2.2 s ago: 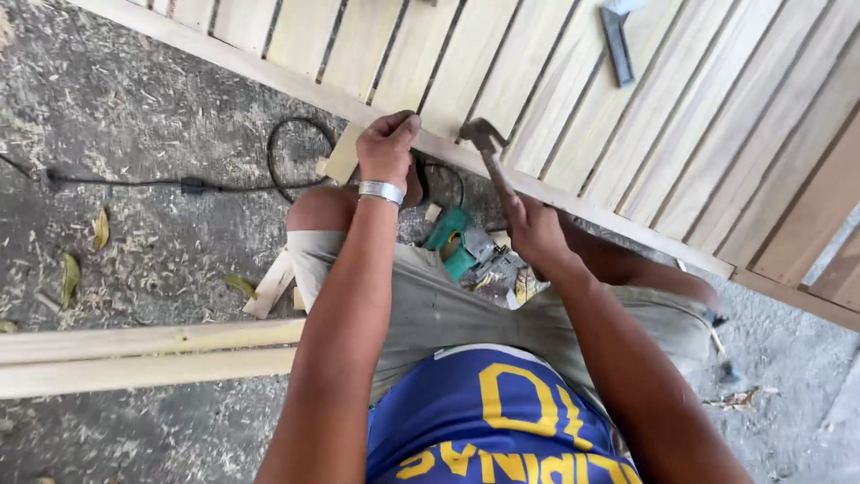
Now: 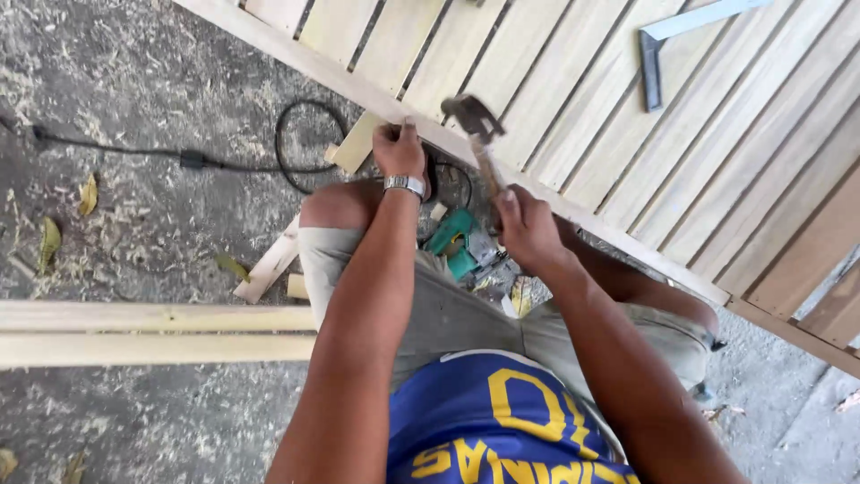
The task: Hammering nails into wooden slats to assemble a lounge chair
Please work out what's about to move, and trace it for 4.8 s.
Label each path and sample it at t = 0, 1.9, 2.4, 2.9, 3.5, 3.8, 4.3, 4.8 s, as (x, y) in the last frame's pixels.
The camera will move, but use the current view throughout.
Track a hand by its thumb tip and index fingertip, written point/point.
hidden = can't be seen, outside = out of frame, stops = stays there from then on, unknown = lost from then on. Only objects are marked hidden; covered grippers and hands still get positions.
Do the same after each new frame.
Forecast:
claw hammer with wooden handle: (482, 151) hidden hidden hidden (558, 190) (538, 177) (537, 151) (552, 155)
wooden nail box with handle: hidden outside (847, 102) (781, 115) stops
handful of dark nails: hidden hidden hidden (702, 134) (525, 249) (521, 240) (501, 218) (502, 213)
left hand: (405, 111)/(402, 124) outside outside (746, 108)/(727, 132) (528, 235)/(547, 218) (523, 229)/(541, 208) (498, 202)/(507, 194) (490, 194)/(496, 185)

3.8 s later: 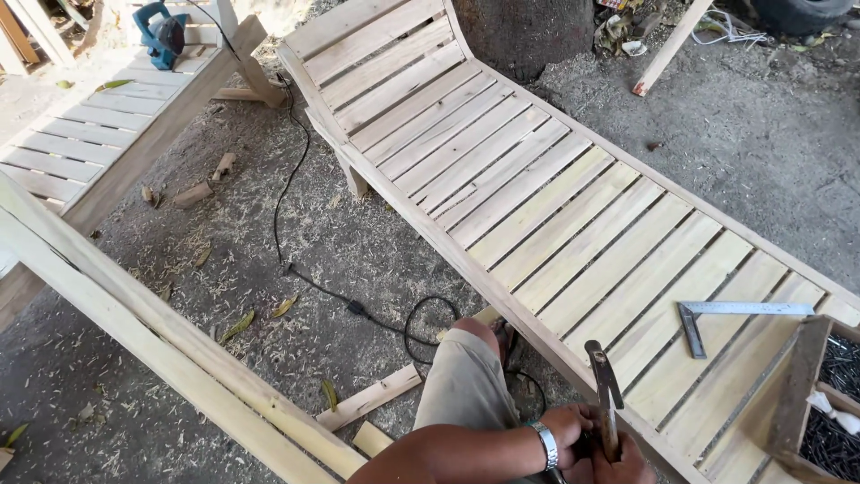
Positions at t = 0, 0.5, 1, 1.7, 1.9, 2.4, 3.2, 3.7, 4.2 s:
claw hammer with wooden handle: (606, 394) (609, 383) (616, 367) (596, 374) (575, 336) (556, 297) (546, 303) (568, 293) (565, 319)
handful of dark nails: (586, 441) (571, 419) (572, 405) (514, 294) (514, 294) (518, 297) (484, 279) (487, 273) hidden
left hand: (589, 430)/(606, 414) (569, 402)/(578, 401) (563, 386)/(569, 383) (519, 295)/(521, 294) (520, 296)/(522, 294) (520, 299)/(522, 299) (473, 269)/(479, 265) (479, 271)/(481, 270) (486, 256)/(485, 259)
right hand: (592, 448)/(609, 434) (587, 424)/(601, 417) (589, 403)/(599, 408) (584, 420)/(584, 413) (567, 378)/(574, 374) (559, 334)/(567, 313) (552, 336)/(556, 323) (569, 332)/(574, 322) (560, 347)/(567, 339)

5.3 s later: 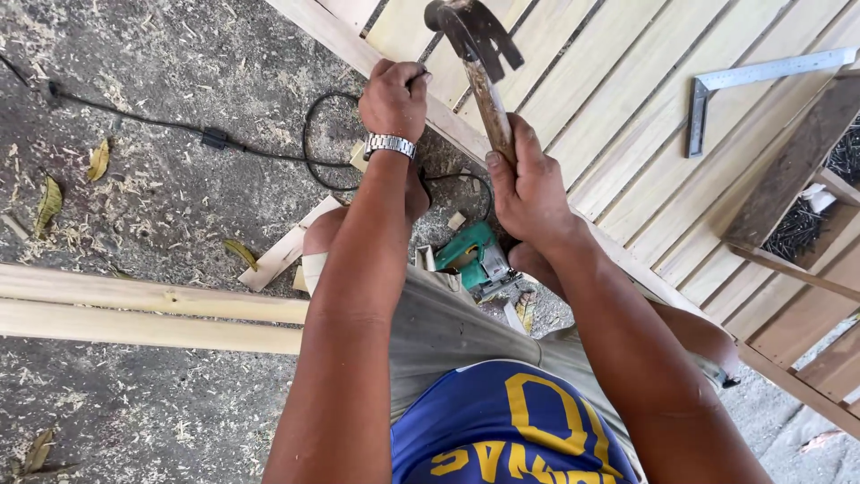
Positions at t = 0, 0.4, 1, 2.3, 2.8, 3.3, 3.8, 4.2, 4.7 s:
claw hammer with wooden handle: (484, 83) (544, 64) (471, 107) (521, 52) outside outside outside (494, 72) (423, 39)
handful of dark nails: (417, 78) hidden hidden hidden (463, 92) (466, 104) (461, 101) hidden hidden
left hand: (422, 76)/(421, 76) (402, 71)/(395, 54) (379, 64)/(371, 65) (504, 87)/(520, 107) (470, 88)/(471, 84) (457, 91)/(475, 88) (468, 97)/(472, 93) (368, 45)/(373, 28) (374, 46)/(377, 34)
right hand: (494, 159)/(503, 122) (510, 147)/(514, 119) (486, 159)/(486, 123) (502, 134)/(518, 99) (486, 83)/(510, 45) (483, 76)/(510, 35) (484, 80)/(509, 38) (481, 146)/(493, 115) (447, 124)/(451, 64)

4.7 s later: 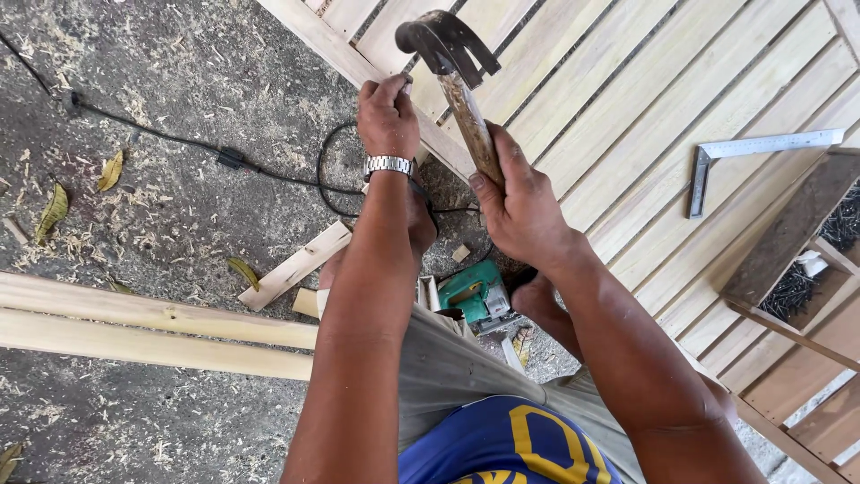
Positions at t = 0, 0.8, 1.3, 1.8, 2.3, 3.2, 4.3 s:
claw hammer with wooden handle: (462, 101) (533, 82) (529, 86) (441, 119) (465, 130) (406, 46) (499, 21)
handful of dark nails: hidden hidden (352, 83) (337, 96) (352, 60) hidden hidden
left hand: (403, 90)/(407, 80) (373, 73)/(376, 61) (333, 72)/(342, 60) (356, 73)/(344, 64) (361, 60)/(361, 51) (362, 46)/(366, 38) (346, 51)/(338, 16)
right hand: (477, 178)/(487, 126) (507, 157)/(520, 113) (490, 163)/(500, 130) (470, 164)/(477, 144) (478, 174)/(489, 156) (437, 119)/(443, 54) (459, 105)/(473, 58)

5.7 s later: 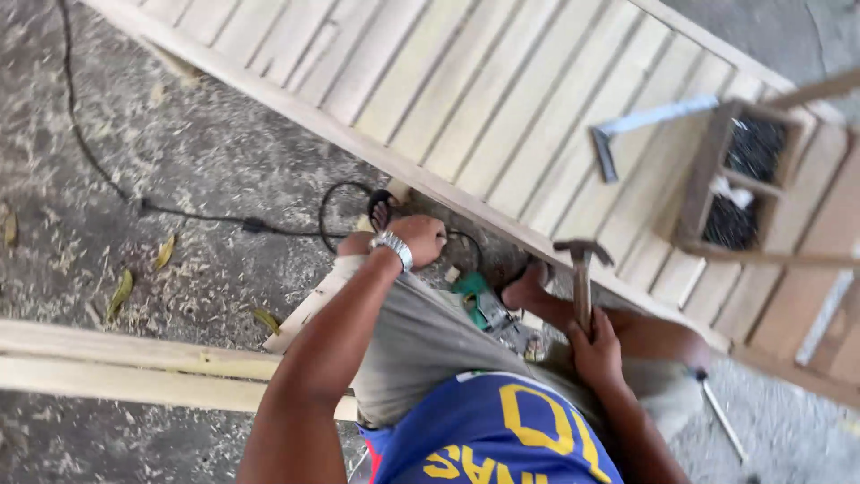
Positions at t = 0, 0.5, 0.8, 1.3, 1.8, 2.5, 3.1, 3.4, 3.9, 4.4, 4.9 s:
claw hammer with wooden handle: (582, 282) (579, 279) (519, 273) (543, 228) (492, 163) (436, 14) outside outside outside outside outside
left hand: (442, 240)/(437, 237) (478, 317)/(494, 304) (488, 333)/(503, 302) (541, 305)/(550, 270) (501, 238)/(505, 232) (267, 365)/(274, 360) (197, 236)/(192, 233) (330, 263)/(322, 261) (395, 175)/(393, 169) (442, 125)/(446, 120) (427, 98)/(422, 91)
right hand: (564, 320)/(591, 303) (549, 321)/(574, 291) (510, 330)/(507, 321) (554, 290)/(543, 279) (513, 210)/(506, 209) (454, 25)/(457, 28) outside outside outside outside outside

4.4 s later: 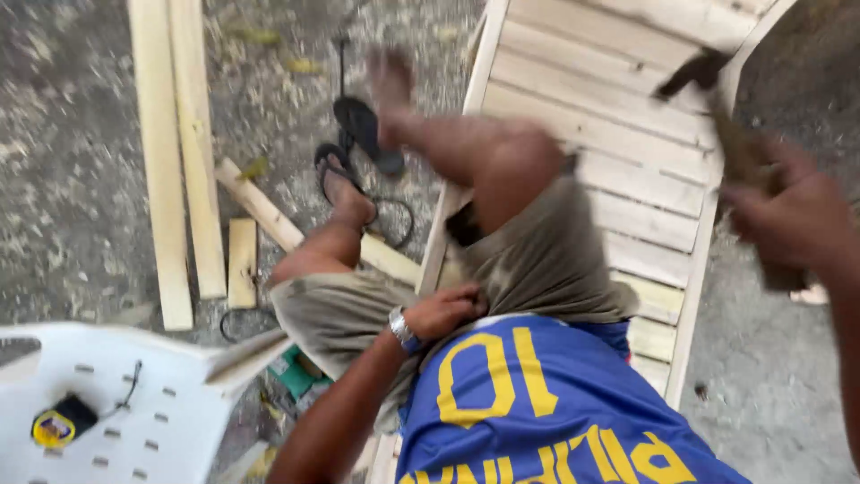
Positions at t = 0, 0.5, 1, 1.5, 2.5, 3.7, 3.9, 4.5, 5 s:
claw hammer with wooden handle: (728, 141) (646, 102) (549, 154) (556, 158) (533, 175) (575, 185) (511, 174) (543, 189) (525, 177)
left hand: (475, 309)/(481, 311) (499, 286)/(504, 278) (452, 175)/(447, 169) (462, 159)/(461, 160) (471, 156)/(477, 153) (462, 158)/(467, 147) (460, 176)/(454, 157) (434, 180)/(428, 171) (430, 180)/(426, 171)
right hand: (727, 202)/(747, 156) (597, 113)/(622, 99) (547, 194)/(546, 185) (551, 197)/(548, 189) (535, 204)/(530, 201) (559, 205)/(538, 191) (529, 199)/(521, 211) (540, 207)/(527, 223) (540, 199)/(531, 218)

